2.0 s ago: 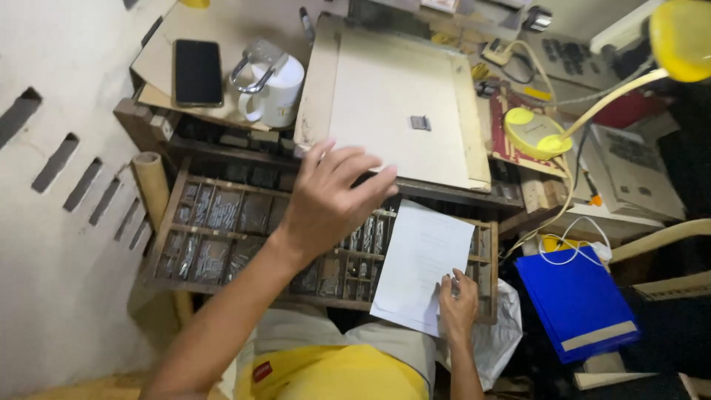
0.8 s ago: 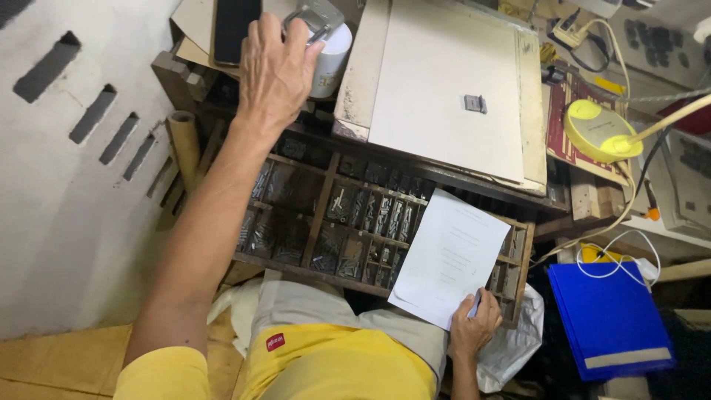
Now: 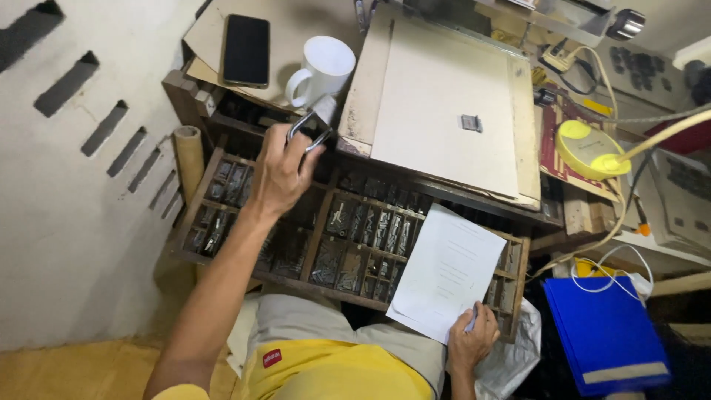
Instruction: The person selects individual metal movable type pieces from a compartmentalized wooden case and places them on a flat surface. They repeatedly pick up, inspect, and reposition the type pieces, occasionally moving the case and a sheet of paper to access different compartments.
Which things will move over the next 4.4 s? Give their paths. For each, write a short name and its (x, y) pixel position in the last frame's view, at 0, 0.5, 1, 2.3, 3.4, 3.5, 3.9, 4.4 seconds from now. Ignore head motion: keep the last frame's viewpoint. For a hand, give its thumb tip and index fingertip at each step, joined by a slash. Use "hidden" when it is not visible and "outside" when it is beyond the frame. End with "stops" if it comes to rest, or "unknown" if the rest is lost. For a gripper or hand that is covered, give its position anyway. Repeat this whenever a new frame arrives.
metal padlock: (314, 121) (332, 78) (323, 99) stops
printed white paper sheet: (447, 273) (448, 274) (451, 271) (451, 271) hidden hidden (454, 290) (431, 277)
large wooden type case: (378, 173) (378, 173) (378, 173) (356, 234) (347, 227) stops
left hand: (319, 146)/(305, 147) (328, 83)/(316, 85) (293, 142)/(287, 145) (256, 259)/(235, 266) (325, 319)/(329, 314) (331, 325)/(332, 313) (325, 321)/(321, 302) (232, 263)/(210, 266)
right hand: (471, 311)/(478, 304) (451, 305)/(482, 303) (534, 221)/(514, 224) (513, 318)/(500, 322) unknown

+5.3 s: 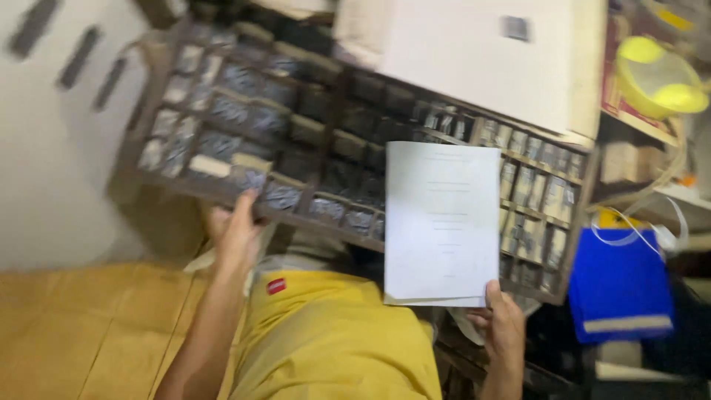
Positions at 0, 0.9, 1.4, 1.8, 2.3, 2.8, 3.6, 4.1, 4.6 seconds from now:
printed white paper sheet: (442, 223) (478, 201) stops
large wooden type case: (355, 161) (339, 148) stops
small bunch of metal type pieces: hidden hidden hidden (309, 148) (316, 196) (288, 212) (255, 141) (245, 146) (245, 148)
left hand: (250, 191)/(239, 192) (259, 173)/(256, 170) (243, 142)/(238, 142) (242, 141)/(240, 145) (303, 202)/(302, 184) (282, 229)/(286, 211) (248, 161)/(254, 140) (241, 161)/(248, 145) (244, 165)/(249, 147)
right hand: (502, 282)/(484, 285) (319, 117)/(316, 111) (284, 55)/(285, 56) (315, 146)/(306, 140) (324, 206)/(318, 196) (301, 213)/(293, 199) (253, 49)/(254, 45) (274, 58)/(287, 55) (254, 46)/(263, 52)

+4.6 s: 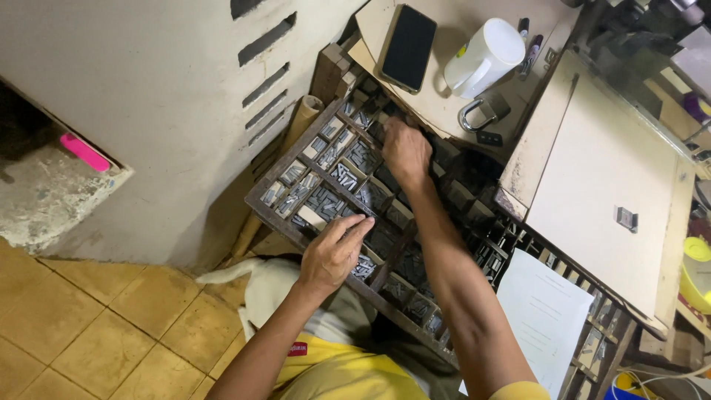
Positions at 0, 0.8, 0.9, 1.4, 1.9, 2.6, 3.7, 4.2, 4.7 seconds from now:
small bunch of metal type pieces: (371, 220) (416, 285) (426, 294) (399, 287) (375, 281) (396, 287) (472, 332) stops
left hand: (362, 232)/(377, 221) (405, 293)/(418, 280) (411, 303)/(424, 291) (385, 303)/(398, 285) (366, 287)/(375, 281) (388, 288)/(394, 282) (459, 328)/(476, 321) (460, 336)/(484, 330) (466, 338)/(481, 324)
right hand: (386, 129)/(388, 134) (443, 306)/(447, 293) (438, 312)/(441, 301) (405, 290)/(401, 281) (377, 199)/(370, 195) (431, 287)/(423, 275) (472, 342)/(470, 342) (469, 338)/(469, 341) (475, 345)/(473, 338)

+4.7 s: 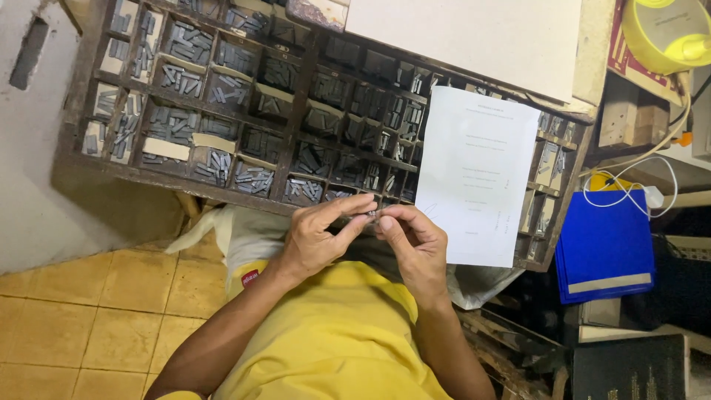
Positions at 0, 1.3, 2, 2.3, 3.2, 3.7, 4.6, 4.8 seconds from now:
cream-covered sliding press bed: (453, 40) (453, 40) (453, 40) (453, 40) outside outside outside outside
small bunch of metal type pieces: (373, 213) (375, 220) (401, 193) (481, 32) (480, 13) (480, 13) outside outside
left hand: (368, 217)/(374, 196) (368, 222)/(377, 204) (359, 203)/(366, 174) (386, 61)/(401, 40) (370, 44)/outside outside outside outside
right hand: (384, 219)/(381, 213) (383, 223)/(376, 212) (412, 208)/(406, 201) (486, 41)/(479, 48) (619, 40)/(597, 20) outside outside outside

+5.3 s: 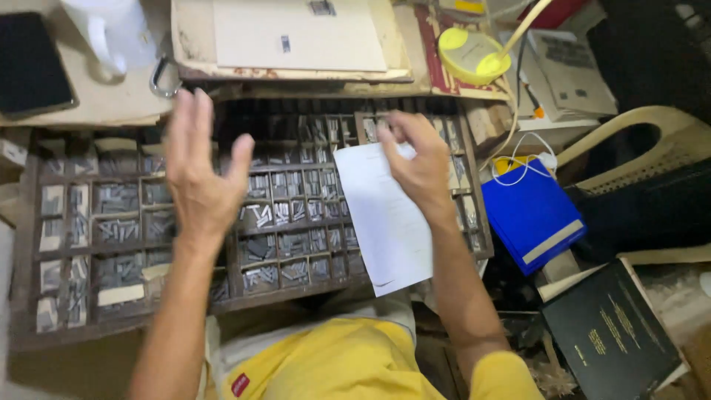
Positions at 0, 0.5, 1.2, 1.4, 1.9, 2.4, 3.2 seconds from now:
printed white paper sheet: (384, 217) (399, 213) (430, 183) stops
large wooden type case: (256, 217) (256, 217) (256, 217) (267, 212) (258, 223) (257, 248) (239, 200)
left hand: (251, 141)/(214, 103) (370, 269)/(376, 250) (177, 296)/(145, 302) (100, 327)/(66, 341) (83, 329)/(87, 311) (87, 332)/(89, 306) (223, 270)/(224, 266)
right hand: (380, 132)/(386, 121) (434, 222)/(454, 202) (412, 299)/(406, 311) (473, 267)/(454, 271) (478, 248)/(470, 232) (483, 255)/(473, 241) (337, 261)/(341, 255)

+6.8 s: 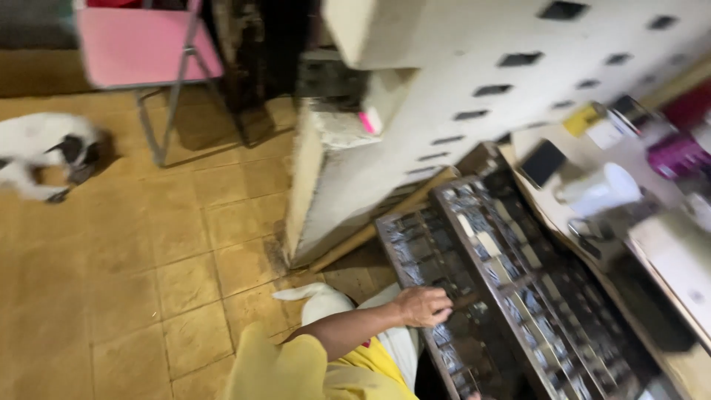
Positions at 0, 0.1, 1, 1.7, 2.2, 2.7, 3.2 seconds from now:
left hand: (450, 310)/(449, 305) (448, 309)/(449, 306) (459, 312)/(462, 309) (456, 314)/(460, 309) (454, 311)/(458, 307) (586, 300)/(593, 288) (657, 273)/(662, 263)

